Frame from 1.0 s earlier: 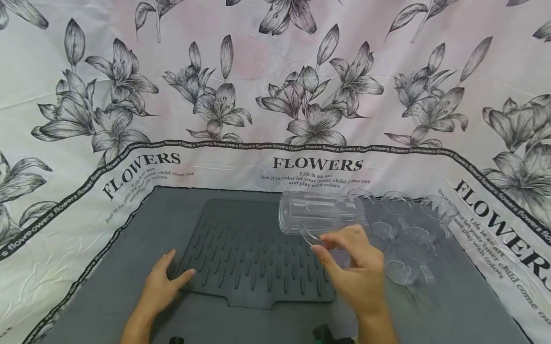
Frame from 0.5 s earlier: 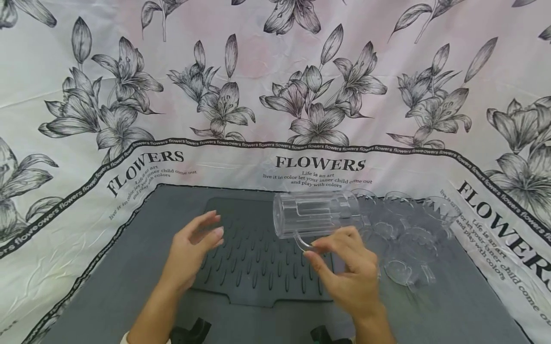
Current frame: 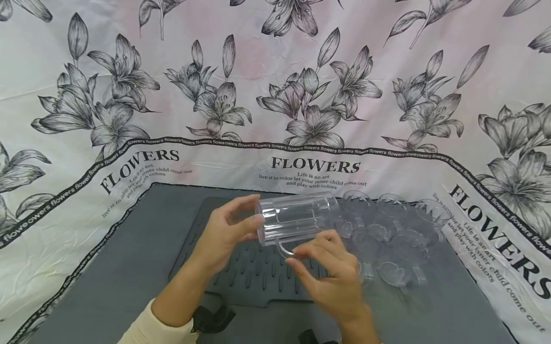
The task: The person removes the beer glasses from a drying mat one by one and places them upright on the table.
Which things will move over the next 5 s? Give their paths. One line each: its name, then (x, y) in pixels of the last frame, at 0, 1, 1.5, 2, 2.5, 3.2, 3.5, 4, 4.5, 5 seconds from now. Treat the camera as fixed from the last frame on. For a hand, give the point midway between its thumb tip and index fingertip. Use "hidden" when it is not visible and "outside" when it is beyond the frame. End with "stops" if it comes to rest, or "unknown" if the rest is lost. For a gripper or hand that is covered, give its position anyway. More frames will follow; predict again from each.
clear glass beer mug with handle: (297, 219) (273, 214) (285, 219) (282, 222) (290, 222) (345, 207) (368, 203) (413, 203) (458, 207) (484, 228)
left hand: (265, 207) (247, 218) (264, 233) (267, 239) (229, 243) (193, 250) (189, 255) (189, 264) stops
right hand: (296, 258) (316, 234) (317, 237) (305, 249) (306, 251) (359, 235) (385, 231) (431, 229) (479, 231) (503, 250)

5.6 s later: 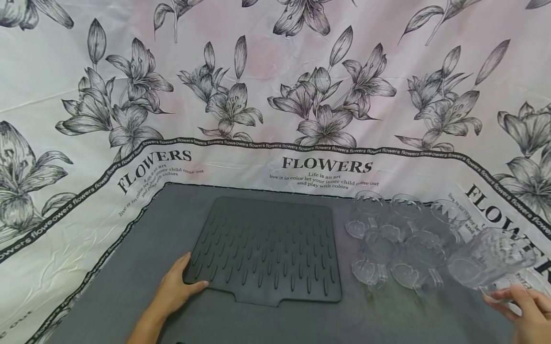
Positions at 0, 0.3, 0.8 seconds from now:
clear glass beer mug with handle: (492, 259) (476, 268) (466, 273)
right hand: (508, 283) (496, 289) (484, 294)

